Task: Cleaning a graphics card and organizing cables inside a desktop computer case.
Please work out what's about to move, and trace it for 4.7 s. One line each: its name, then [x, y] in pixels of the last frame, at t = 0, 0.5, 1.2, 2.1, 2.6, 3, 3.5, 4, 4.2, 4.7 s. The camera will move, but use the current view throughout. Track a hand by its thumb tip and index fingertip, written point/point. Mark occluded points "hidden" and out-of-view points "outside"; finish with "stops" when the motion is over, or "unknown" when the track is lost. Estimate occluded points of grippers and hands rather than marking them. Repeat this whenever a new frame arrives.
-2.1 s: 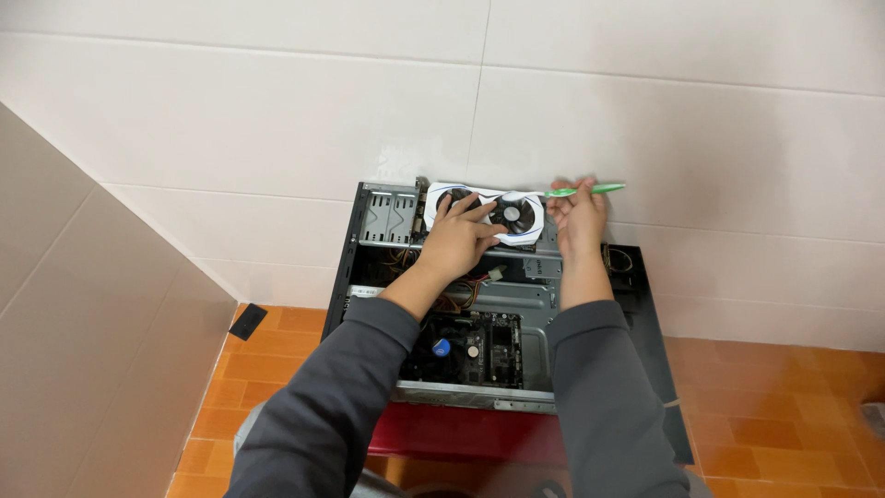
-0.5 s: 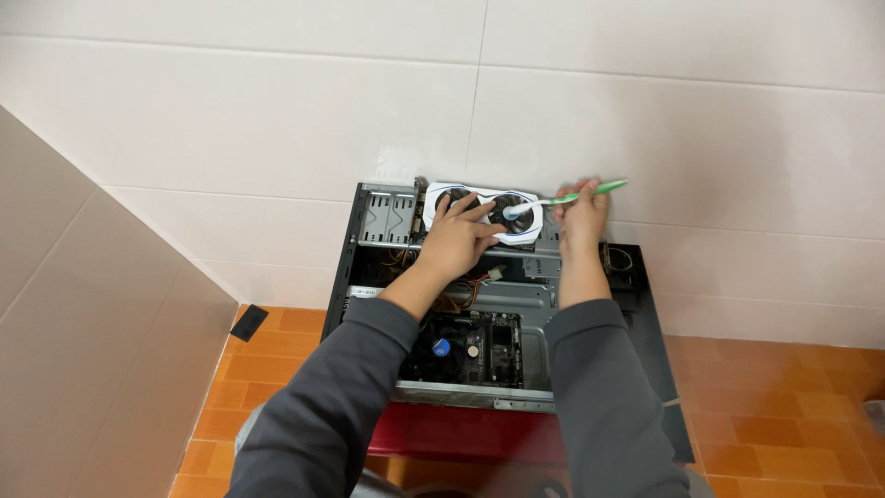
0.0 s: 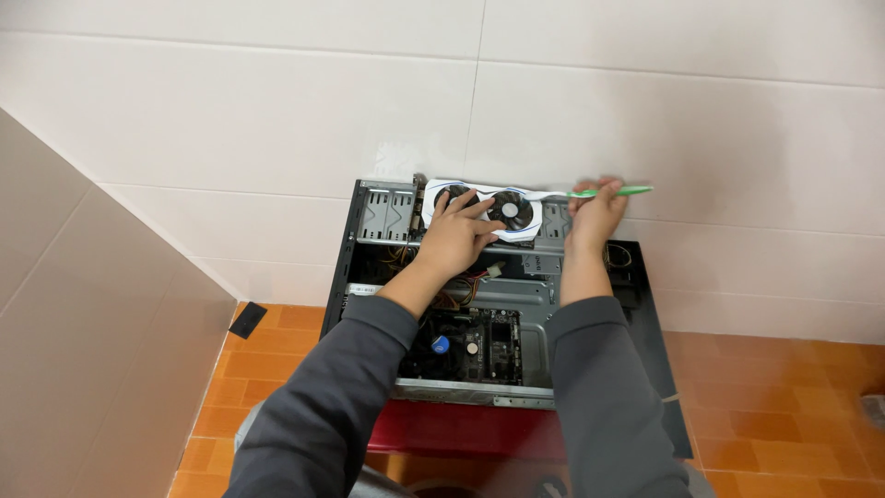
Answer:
green and white toothbrush: [588, 194] [578, 193] [586, 192] [571, 193] [565, 195] [568, 193] [586, 191] [572, 191] [584, 191] [581, 189]

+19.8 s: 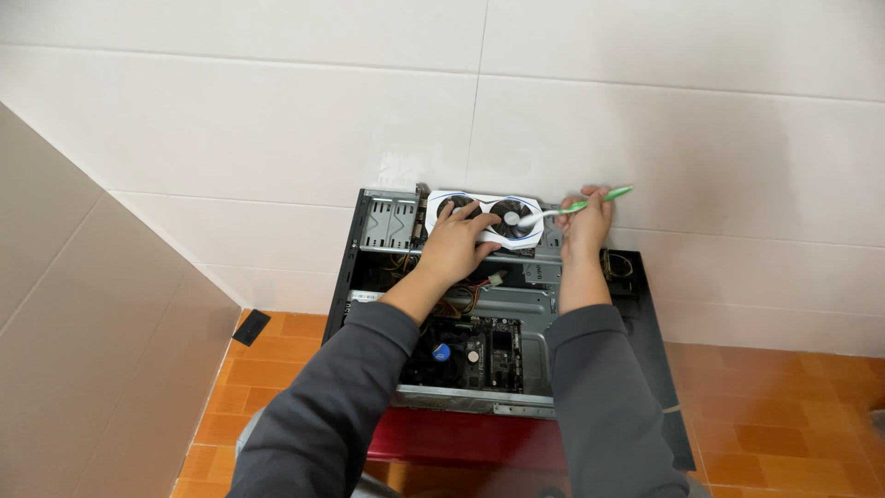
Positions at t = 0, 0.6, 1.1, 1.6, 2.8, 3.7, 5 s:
green and white toothbrush: [575, 206] [570, 205] [570, 209] [570, 207] [569, 208] [561, 204] [535, 195]
left hand: [494, 247]/[496, 221] [494, 247]/[496, 221] [494, 247]/[496, 220] [494, 247]/[496, 220] [494, 247]/[496, 219] [496, 247]/[495, 200] [478, 248]/[464, 184]
right hand: [610, 187]/[589, 188] [604, 186]/[585, 187] [601, 188]/[581, 190] [601, 184]/[582, 186] [599, 186]/[579, 186] [593, 186]/[574, 186] [561, 175]/[545, 186]

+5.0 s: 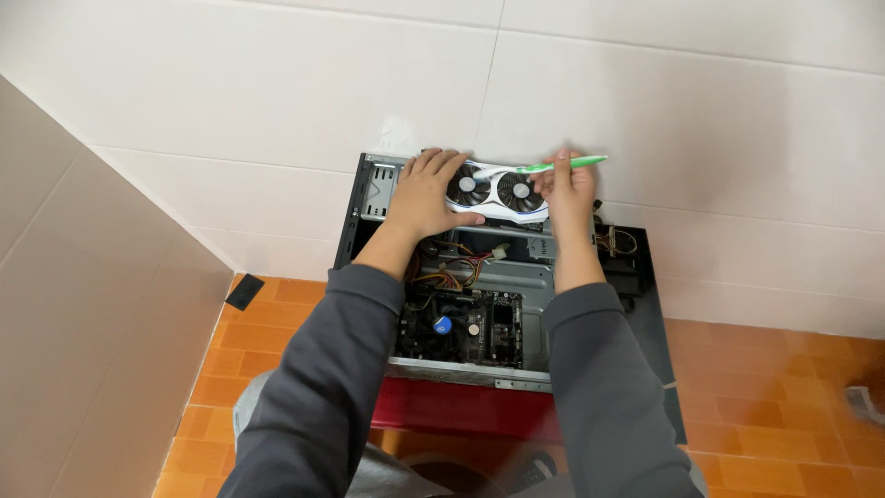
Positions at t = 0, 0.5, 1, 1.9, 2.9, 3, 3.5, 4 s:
green and white toothbrush: [541, 167] [536, 164] [534, 172] [532, 178] [533, 182] [535, 182] [525, 183] [539, 180]
right hand: [568, 147]/[551, 159] [556, 151]/[544, 159] [553, 155]/[539, 164] [558, 150]/[524, 173] [556, 152]/[528, 183] [559, 152]/[528, 181] [539, 154]/[522, 183] [552, 152]/[532, 181]

